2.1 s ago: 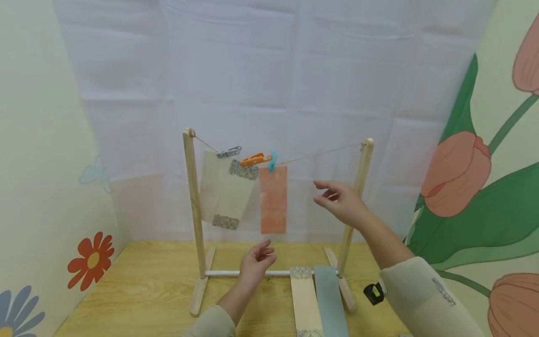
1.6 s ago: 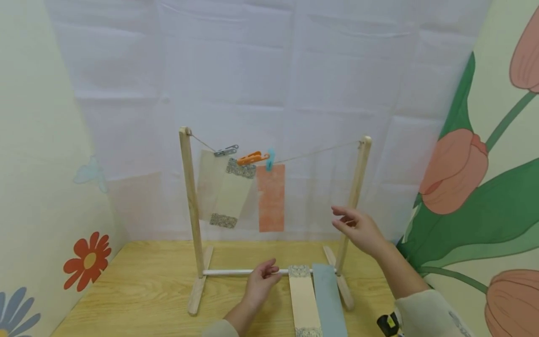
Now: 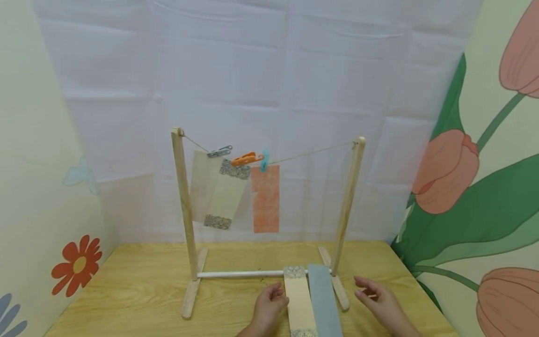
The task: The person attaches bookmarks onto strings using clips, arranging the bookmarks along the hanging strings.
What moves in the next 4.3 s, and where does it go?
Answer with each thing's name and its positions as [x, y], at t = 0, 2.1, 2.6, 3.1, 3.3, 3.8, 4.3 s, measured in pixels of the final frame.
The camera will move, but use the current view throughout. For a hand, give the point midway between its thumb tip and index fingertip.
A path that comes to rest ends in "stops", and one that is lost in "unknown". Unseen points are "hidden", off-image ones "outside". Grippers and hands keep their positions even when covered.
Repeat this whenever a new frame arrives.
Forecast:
cream bookmark with patterned ends: [299, 302] [299, 303] [296, 303] [295, 297] [294, 294] [290, 280] [290, 269]
turquoise clothespin: hidden hidden hidden [361, 328] [361, 320] [360, 288] [353, 259]
left hand: [274, 291] [277, 296] [274, 295] [275, 289] [273, 286] [269, 269] [269, 258]

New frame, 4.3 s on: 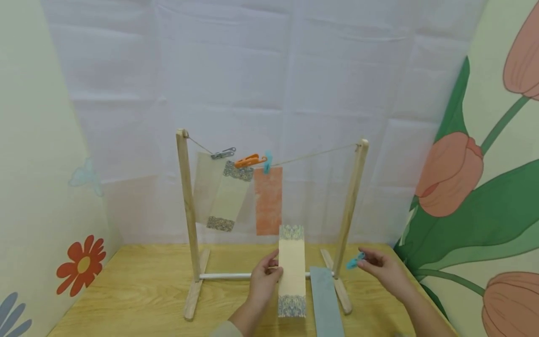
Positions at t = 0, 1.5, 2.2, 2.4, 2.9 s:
cream bookmark with patterned ends: [292, 271] [295, 220] [296, 205] stops
turquoise clothespin: [355, 261] [328, 184] [314, 157] [309, 152] [299, 155]
left hand: [271, 260] [273, 213] [274, 200] stops
right hand: [349, 256] [323, 176] [309, 147] [305, 141] [293, 142]

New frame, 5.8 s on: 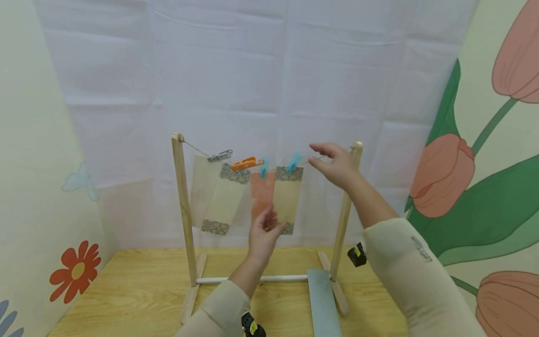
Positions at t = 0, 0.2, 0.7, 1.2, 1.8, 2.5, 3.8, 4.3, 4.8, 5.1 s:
pale blue bookmark: [323, 305] [323, 305] [323, 305] [323, 305] [323, 305] [323, 305] [324, 307] [319, 305] [315, 297] [313, 290]
gray clothespin: hidden hidden hidden hidden outside outside hidden hidden hidden [401, 321]
left hand: [270, 215] [272, 219] [277, 235] [285, 256] [290, 277] [299, 299] [304, 305] [297, 301] [294, 293] [292, 286]
right hand: [301, 152] [305, 159] [323, 184] [344, 229] [359, 265] [378, 301] unknown

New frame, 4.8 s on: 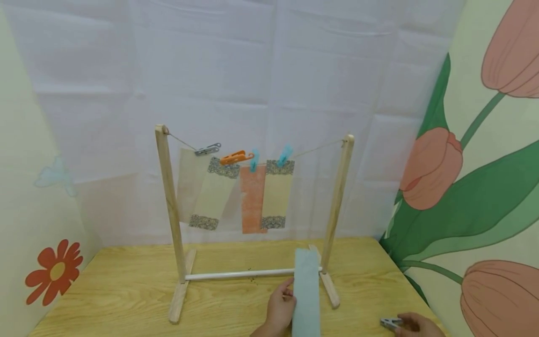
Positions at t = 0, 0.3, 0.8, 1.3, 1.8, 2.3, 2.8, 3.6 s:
pale blue bookmark: [307, 293] [304, 285] [305, 268] [305, 249] [309, 230] [309, 210] [309, 199] [309, 195]
gray clothespin: hidden [391, 313] [381, 277] [368, 237] [359, 204] [346, 170] [327, 148] [316, 146]
left hand: [285, 288] [284, 281] [283, 264] [283, 245] [287, 228] [286, 210] [287, 199] [287, 196]

